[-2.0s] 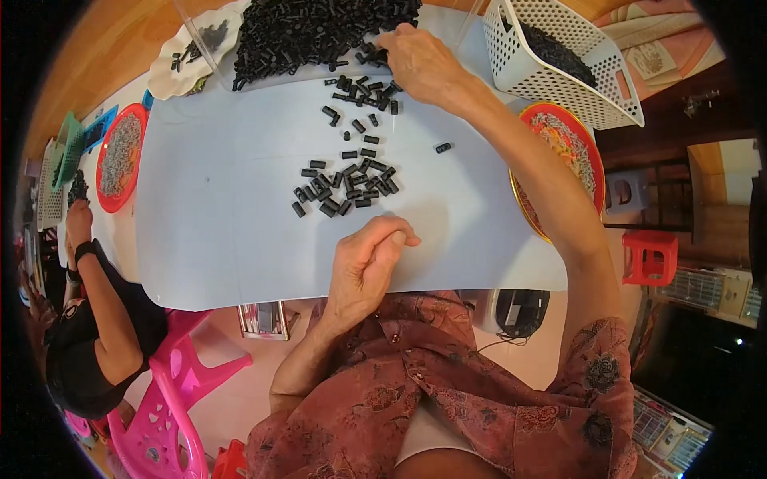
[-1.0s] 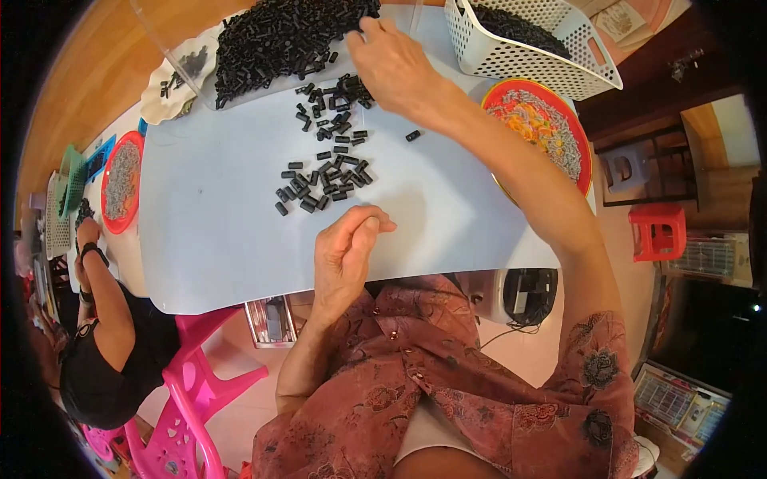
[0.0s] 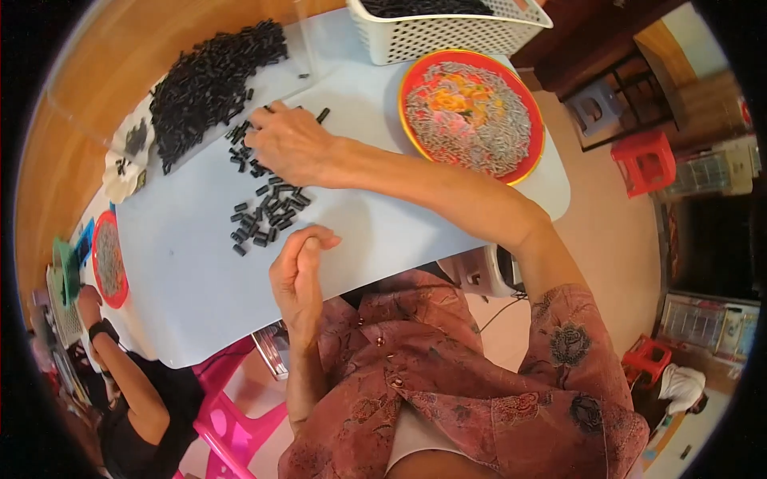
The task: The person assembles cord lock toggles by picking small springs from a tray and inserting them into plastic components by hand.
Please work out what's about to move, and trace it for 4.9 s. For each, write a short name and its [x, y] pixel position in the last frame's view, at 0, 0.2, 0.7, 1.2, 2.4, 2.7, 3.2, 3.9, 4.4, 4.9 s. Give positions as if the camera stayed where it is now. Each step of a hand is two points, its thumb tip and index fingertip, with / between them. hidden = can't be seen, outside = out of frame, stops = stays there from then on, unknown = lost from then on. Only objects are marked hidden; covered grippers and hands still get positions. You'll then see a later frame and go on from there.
handful of black plastic parts: [248, 146] [254, 154] [276, 157] stops
small metal spring: hidden hidden hidden hidden [349, 213] [333, 225] [314, 236] [328, 218] [326, 224] [331, 216]
left hand: [310, 239]/[326, 235] [309, 239]/[325, 237] [298, 239]/[317, 242] [299, 239]/[316, 243] [332, 225]/[327, 216] [324, 231]/[332, 230] [302, 237]/[328, 243] [249, 174]/[246, 160] [262, 174]/[255, 157] [264, 174]/[257, 157]
right hand: [266, 153]/[262, 148] [287, 167]/[282, 164] [438, 102]/[439, 99] [446, 98]/[438, 90] [358, 214]/[359, 209] [347, 227]/[345, 223] [321, 235]/[310, 231] [329, 220]/[340, 221] [328, 227]/[340, 227] [332, 218]/[338, 220]

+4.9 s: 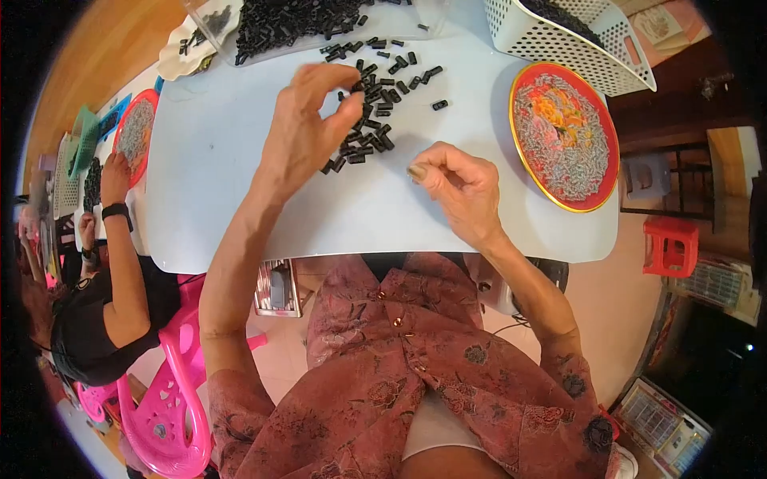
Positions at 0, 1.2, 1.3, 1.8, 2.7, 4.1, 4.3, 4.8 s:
small metal spring: [410, 169] [397, 147] [397, 147] hidden hidden hidden hidden hidden
black cord lock housing: [357, 87] [393, 154] [392, 154] [393, 160] [365, 167] [383, 175] stops
black cord lock plunger: hidden hidden hidden hidden [355, 102] [390, 168] [387, 170] [385, 173]
left hand: [356, 100]/[355, 80] [392, 166]/[386, 158] [392, 166]/[387, 158] [396, 175]/[392, 160] [368, 179]/[371, 167] [382, 190]/[384, 176] stops
right hand: [413, 171]/[414, 176] [409, 148]/[402, 138] [407, 149]/[401, 140] [409, 155]/[400, 150] [365, 97]/[366, 93] [397, 161]/[389, 160] [394, 163]/[389, 164] [388, 163]/[390, 169]

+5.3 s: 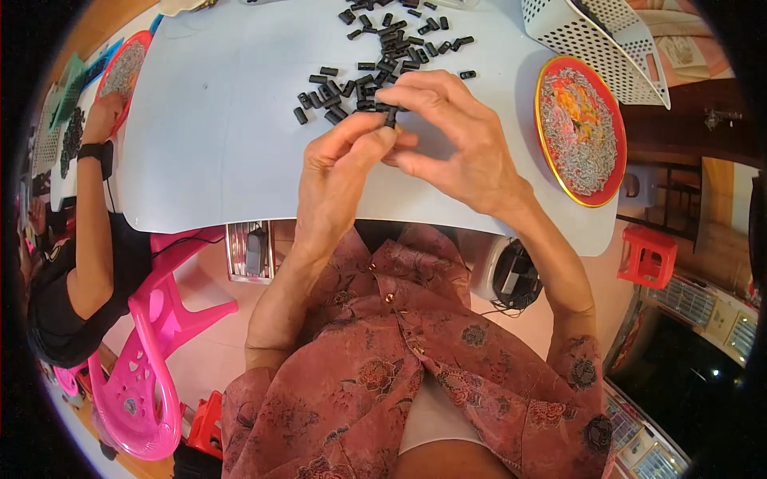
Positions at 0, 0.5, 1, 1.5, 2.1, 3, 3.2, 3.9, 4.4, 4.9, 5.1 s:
black cord lock housing: [389, 123] [401, 127] [400, 128] [398, 129] [573, 6] hidden hidden hidden hidden hidden hidden
black cord lock plunger: [392, 113] [404, 120] [402, 121] [401, 122] [578, 5] hidden hidden hidden hidden hidden hidden
black cord lock housing: [465, 41] [465, 41] [465, 41] [465, 41] [465, 41] [473, 43] [460, 50] [432, 116] [429, 128] [441, 146] [443, 147]
left hand: [386, 135]/[398, 127] [397, 141]/[407, 130] [389, 142]/[401, 140] [385, 129]/[409, 136] [397, 139]/[411, 156] [402, 146]/[410, 157] [400, 143]/[411, 151] [423, 129]/[429, 120] [417, 127]/[433, 137] [431, 152]/[444, 150] [433, 154]/[444, 152]
right hand: [404, 145]/[387, 98] [394, 150]/[395, 109] [394, 148]/[397, 115] [402, 142]/[398, 109] [576, 28]/[578, 1] [477, 50]/[469, 37] [466, 67]/[461, 52] [444, 111]/[434, 101] [448, 136]/[433, 127] [568, 104]/[565, 97] [564, 104]/[565, 100]

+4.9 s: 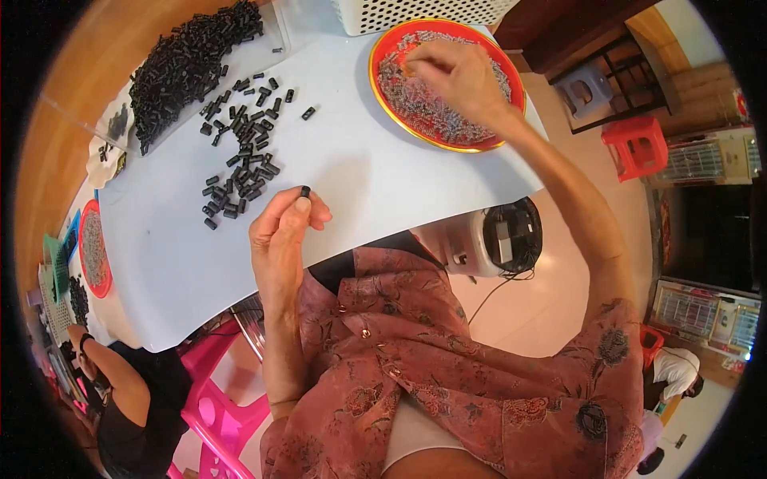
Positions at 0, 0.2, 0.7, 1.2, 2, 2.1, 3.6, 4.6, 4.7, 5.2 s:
black cord lock housing: [304, 192] [308, 190] [312, 193] [314, 195] [313, 196] [312, 197] [289, 199] [293, 202] stops
small metal spring: hidden hidden hidden hidden [405, 69] [405, 69] [294, 190] hidden hidden hidden
left hand: [301, 201]/[316, 190] [304, 200]/[319, 191] [308, 203]/[321, 194] [312, 203]/[322, 193] [313, 205]/[320, 193] [312, 205]/[320, 193] [295, 210]/[296, 197] [293, 212]/[303, 210] [294, 215]/[302, 210] [295, 216]/[306, 214]
right hand: [416, 70]/[411, 66] [423, 70]/[424, 66] [424, 72]/[425, 70] [429, 51]/[421, 51] [415, 68]/[414, 62] [414, 67]/[415, 62] [300, 186]/[292, 185] [286, 88]/[279, 84] [283, 83]/[274, 79] [269, 84]/[264, 83]

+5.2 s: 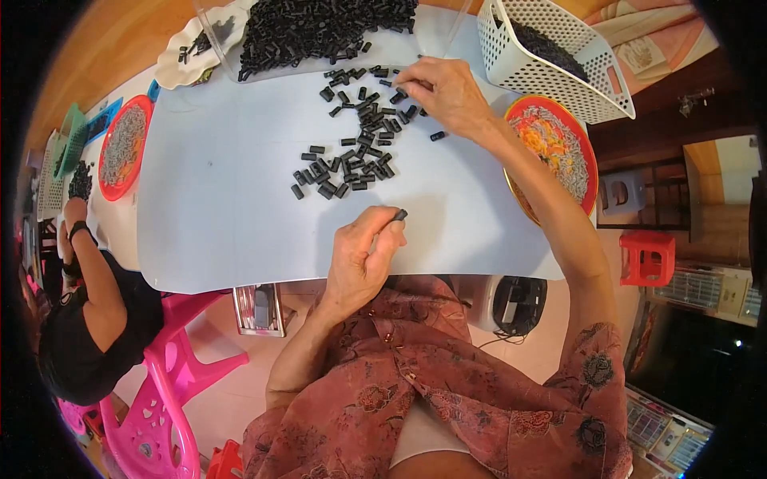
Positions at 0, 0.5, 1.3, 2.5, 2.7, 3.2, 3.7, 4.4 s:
black cord lock plunger: hidden hidden hidden hidden hidden hidden [369, 47] [405, 200]
right hand: [407, 85]/[401, 80] [398, 88]/[402, 87] [389, 78]/[384, 72] [396, 67]/[396, 64] [383, 69]/[380, 66] [385, 69]/[380, 65] [384, 66]/[379, 61] [414, 193]/[406, 182]

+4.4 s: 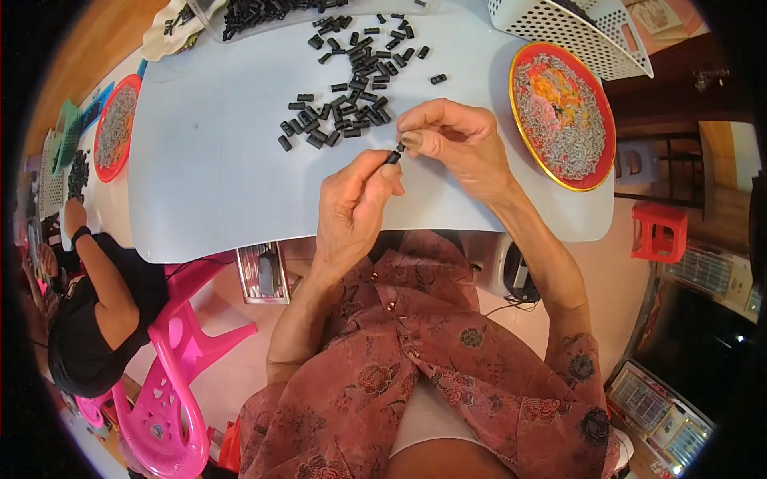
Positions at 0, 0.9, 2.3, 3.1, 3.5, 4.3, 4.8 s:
left hand: [388, 171]/[396, 167] [390, 166]/[394, 167] [384, 156]/[398, 155] [387, 155]/[401, 159] [383, 153]/[403, 160] [393, 155]/[400, 158] [376, 149]/[398, 155]
right hand: [410, 139]/[401, 128] [406, 154]/[401, 147] [392, 166]/[387, 129] [402, 163]/[400, 136] [398, 161]/[397, 124] [399, 164]/[404, 139] [396, 167]/[400, 130]

